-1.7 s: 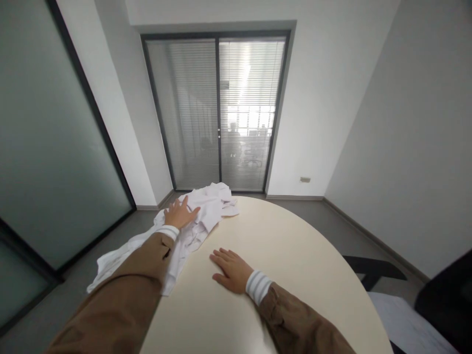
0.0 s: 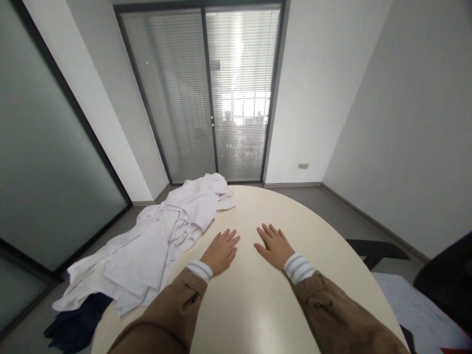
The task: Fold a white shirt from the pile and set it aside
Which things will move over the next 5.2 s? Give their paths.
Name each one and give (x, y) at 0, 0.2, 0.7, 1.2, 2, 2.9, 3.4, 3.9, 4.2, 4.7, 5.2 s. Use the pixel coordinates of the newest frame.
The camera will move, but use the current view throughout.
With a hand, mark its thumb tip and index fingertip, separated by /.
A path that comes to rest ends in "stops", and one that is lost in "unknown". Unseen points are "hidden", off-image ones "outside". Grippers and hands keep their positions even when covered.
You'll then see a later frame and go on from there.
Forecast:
white button-up shirt: (166, 236) (166, 236) (166, 236) (166, 236) (165, 234) (182, 231) (202, 235) (218, 250) (223, 256) (226, 268) (225, 267)

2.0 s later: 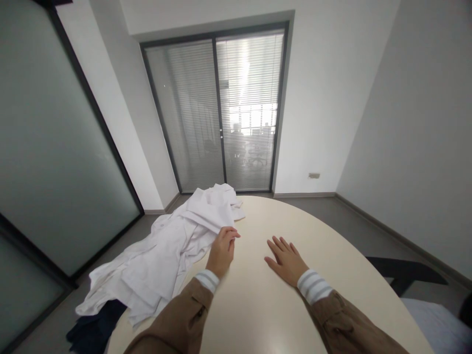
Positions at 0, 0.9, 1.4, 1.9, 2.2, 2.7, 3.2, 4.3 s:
white button-up shirt: (181, 244) (195, 242) (214, 246) (230, 263) (234, 268) (238, 281) stops
left hand: (232, 239)/(240, 237) (237, 252)/(242, 230) (245, 268)/(250, 259) outside/(295, 313) outside/(279, 339) outside/(306, 346) outside (258, 268)/(254, 243)
right hand: (267, 258)/(268, 242) (274, 242)/(270, 239) (309, 235)/(310, 230) (291, 241)/(301, 224) (291, 240)/(304, 222) unknown

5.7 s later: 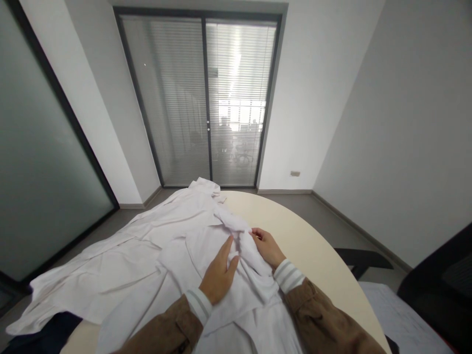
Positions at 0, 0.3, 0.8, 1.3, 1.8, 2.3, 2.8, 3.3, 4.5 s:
white button-up shirt: (214, 280) (223, 286) (225, 289) (239, 296) (243, 291) (240, 284) (239, 285) (231, 276) (226, 266)
left hand: (236, 256)/(233, 236) (237, 263)/(238, 251) (243, 275)/(244, 256) (237, 307)/(231, 265) (235, 306)/(231, 264) (203, 252)/(207, 240) (198, 251)/(215, 235) (211, 256)/(226, 256) (201, 238)/(206, 235)
right hand: (247, 233)/(245, 235) (281, 228)/(281, 223) (269, 231)/(270, 228) unknown

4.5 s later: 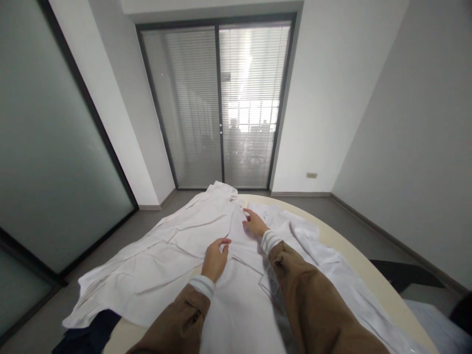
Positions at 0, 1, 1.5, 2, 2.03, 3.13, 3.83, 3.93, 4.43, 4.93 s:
white button-up shirt: (252, 275) (285, 305) (293, 313) (293, 312) (294, 312) (279, 292) (282, 295) (284, 297) stops
left hand: (225, 245)/(230, 241) (271, 304)/(278, 290) (253, 298)/(265, 303) (252, 305)/(243, 310) (253, 305)/(243, 310) (246, 305)/(251, 285) (247, 301)/(254, 289) (248, 302)/(253, 292) (249, 304)/(253, 297) (249, 297)/(251, 290)

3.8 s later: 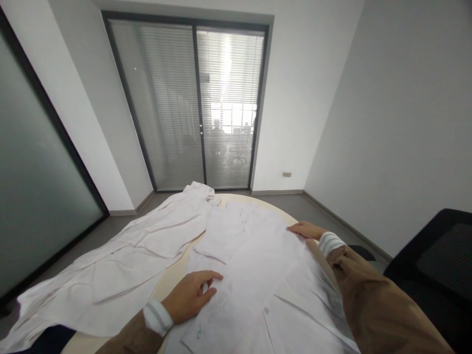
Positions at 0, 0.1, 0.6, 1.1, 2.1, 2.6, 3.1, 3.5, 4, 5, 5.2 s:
white button-up shirt: (251, 283) (253, 284) (254, 287) (255, 287) (253, 283) (253, 287) (257, 294) (258, 294) (257, 294) (255, 287) (256, 287)
left hand: (213, 290)/(220, 279) (213, 291)/(220, 282) (214, 293)/(219, 286) (214, 286)/(218, 281) (202, 235)/(203, 243) (204, 237)/(203, 237) (217, 278)/(207, 279) (201, 275)/(207, 275) (197, 276)/(204, 278) (207, 246)/(207, 246) (209, 233)/(210, 228)
right hand: (288, 227)/(294, 232) (290, 228)/(295, 233) (291, 233)/(295, 236) (295, 236)/(298, 237) (287, 223)/(287, 228) (293, 228)/(294, 233) (307, 244)/(300, 240) (307, 244)/(305, 246) (309, 247)/(306, 244) (303, 248)/(285, 233) (300, 245)/(286, 233)

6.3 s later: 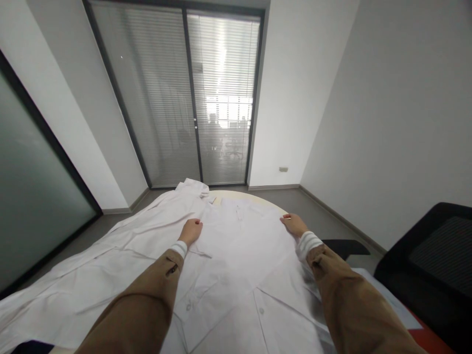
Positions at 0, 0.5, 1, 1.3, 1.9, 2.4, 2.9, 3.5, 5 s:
white button-up shirt: (247, 278) (247, 282) (247, 298) (247, 293) (247, 293) (246, 286) (244, 287) (242, 286) (240, 267)
left hand: (201, 224)/(203, 227) (217, 254)/(207, 255) (195, 280)/(200, 270) (188, 311)/(202, 273) (204, 277)/(209, 261) (214, 258)/(216, 241) (225, 240)/(224, 228) (228, 235)/(225, 231) (224, 211)/(225, 209)
right hand: (282, 219)/(283, 218) (261, 232)/(265, 222) unknown

